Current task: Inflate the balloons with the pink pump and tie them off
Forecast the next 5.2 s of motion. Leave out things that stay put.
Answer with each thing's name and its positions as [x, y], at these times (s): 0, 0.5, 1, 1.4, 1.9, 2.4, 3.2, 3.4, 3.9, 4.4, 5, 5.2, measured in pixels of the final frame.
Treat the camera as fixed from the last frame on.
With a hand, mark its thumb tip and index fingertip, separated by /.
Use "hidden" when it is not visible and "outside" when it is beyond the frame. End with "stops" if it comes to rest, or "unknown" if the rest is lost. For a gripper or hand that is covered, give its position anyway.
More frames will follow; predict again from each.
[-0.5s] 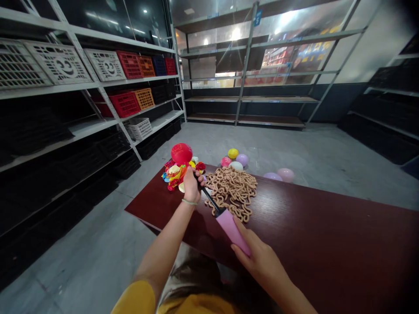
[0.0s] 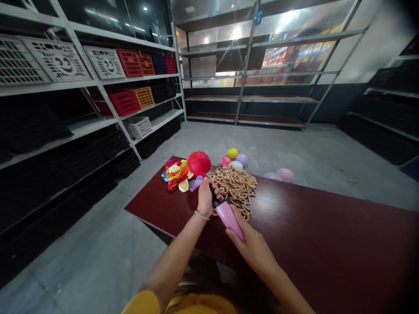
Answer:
pink hand pump: [225, 214] [226, 223] [217, 213] [230, 226] [224, 213] [224, 216] [234, 223] [228, 209] [234, 224] [223, 210] [232, 222] [226, 213]
red Hello Kitty balloon: [181, 153] [180, 152] [193, 167] [179, 150] [193, 157] [182, 155] [190, 148] [200, 156] [183, 141] [192, 159] [183, 153] [187, 154]
right hand: [231, 230]/[232, 207] [235, 244]/[234, 218] [225, 232]/[227, 207] [239, 247]/[237, 221] [230, 232]/[231, 207] [232, 233]/[231, 209] [243, 242]/[243, 218] [233, 227]/[237, 205] [244, 248]/[243, 221] [229, 228]/[232, 204] [241, 241]/[240, 216] [232, 231]/[234, 206]

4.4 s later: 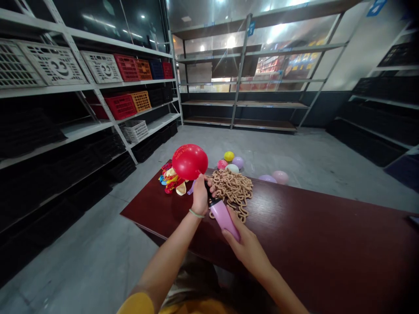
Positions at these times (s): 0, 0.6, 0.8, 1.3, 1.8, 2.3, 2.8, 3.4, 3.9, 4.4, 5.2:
pink hand pump: [220, 212] [229, 224] [224, 215] [235, 228] [225, 212] [242, 229] [231, 221] [225, 213] [237, 229] [224, 213] [222, 214]
red Hello Kitty balloon: [190, 162] [181, 157] [184, 158] [174, 155] [198, 153] [192, 157] [199, 158] [193, 153] [187, 152] [197, 153] [198, 152]
left hand: [204, 172]/[206, 179] [197, 167]/[200, 175] [203, 172]/[205, 180] [193, 162]/[195, 168] [211, 173]/[213, 181] [208, 163]/[210, 170] [209, 168]/[210, 176] [209, 174]/[211, 181] [201, 159]/[203, 166] [207, 169]/[209, 177] [203, 170]/[206, 177]
right hand: [226, 230]/[229, 206] [238, 243]/[237, 218] [230, 232]/[231, 208] [248, 254]/[245, 225] [231, 228]/[235, 206] [250, 251]/[250, 226] [239, 244]/[241, 219] [230, 231]/[232, 209] [245, 251]/[245, 226] [231, 233]/[232, 211] [229, 232]/[230, 210]

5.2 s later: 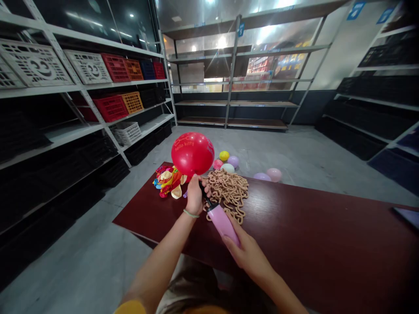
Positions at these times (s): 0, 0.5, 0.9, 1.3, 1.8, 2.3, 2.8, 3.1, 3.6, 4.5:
pink hand pump: [219, 216] [224, 225] [218, 218] [226, 231] [217, 220] [220, 221] [218, 216] [230, 228] [249, 201] [246, 205]
red Hello Kitty balloon: [192, 154] [176, 155] [184, 155] [177, 155] [179, 158] [176, 157] [182, 161] [189, 159] [198, 160] [206, 159]
left hand: [198, 172]/[201, 180] [190, 166]/[193, 172] [200, 173]/[203, 181] [191, 168]/[194, 174] [193, 172]/[196, 179] [193, 172]/[196, 179] [202, 178]/[204, 186] [197, 172]/[201, 180] [204, 181]/[207, 185] [211, 186]/[211, 194]
right hand: [226, 235]/[226, 212] [233, 244]/[232, 220] [226, 238]/[227, 214] [234, 251]/[233, 226] [226, 243]/[227, 216] [229, 239]/[228, 216] [226, 235]/[227, 210] [242, 250]/[240, 223] [262, 212]/[255, 196] [252, 202]/[250, 188]

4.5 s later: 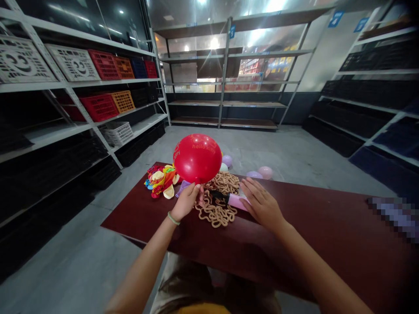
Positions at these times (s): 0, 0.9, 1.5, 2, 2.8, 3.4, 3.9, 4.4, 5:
pink hand pump: [236, 201] [244, 222] stops
red Hello Kitty balloon: [197, 158] [234, 167] [249, 176] [240, 199] [239, 217] [223, 254] [212, 229] [188, 197] [188, 212]
left hand: [202, 184]/[203, 193] [209, 188]/[205, 200] [206, 183]/[203, 193] [198, 182]/[196, 167] [217, 187]/[218, 173] [192, 185]/[193, 180] [180, 183]/[180, 181] [137, 176]/[137, 171] [174, 176]/[176, 175]
right hand: [242, 199]/[240, 185] [214, 189]/[208, 184] [219, 181]/[213, 180] [220, 173]/[216, 177] [218, 184]/[220, 194] [204, 198]/[198, 208] [219, 164]/[212, 166] [217, 178]/[218, 175] [225, 149]/[224, 149]

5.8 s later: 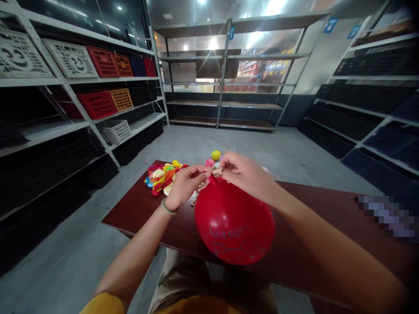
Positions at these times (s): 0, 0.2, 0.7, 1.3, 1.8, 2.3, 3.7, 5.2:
red Hello Kitty balloon: [234, 220] [233, 230] [217, 234] [214, 197] [221, 183] [215, 191] [212, 183] [221, 223]
beige wavy balloon tie: [218, 171] [216, 173] [210, 168] [198, 170] [207, 170] [212, 170] [213, 176] [217, 176]
left hand: [212, 174]/[211, 174] [212, 173]/[211, 174] [209, 170]/[209, 170] [207, 158]/[206, 159] [209, 160]/[207, 161] [203, 159]/[202, 160] [201, 172]/[200, 173] [195, 183]/[198, 181]
right hand: [221, 171]/[220, 171] [221, 173]/[220, 174] [213, 179]/[209, 186] [205, 182]/[194, 181] [209, 183]/[201, 182] [221, 173]/[217, 179] [222, 176]/[216, 176] [229, 170]/[224, 174]

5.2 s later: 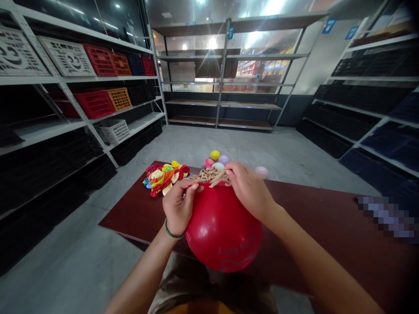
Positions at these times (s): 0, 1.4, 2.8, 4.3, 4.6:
red Hello Kitty balloon: [223, 227] [228, 221] [244, 203] [238, 223] [231, 211]
beige wavy balloon tie: [217, 178] [217, 180] [210, 176] [212, 192] [211, 188]
left hand: [195, 185]/[198, 183] [212, 176]/[209, 186] [213, 174]/[212, 189] [212, 189]/[209, 192] [217, 191]/[213, 192]
right hand: [230, 171]/[225, 176] [227, 176]/[220, 173] [224, 182]/[214, 173] [224, 198]/[221, 204] [221, 190]/[218, 193]

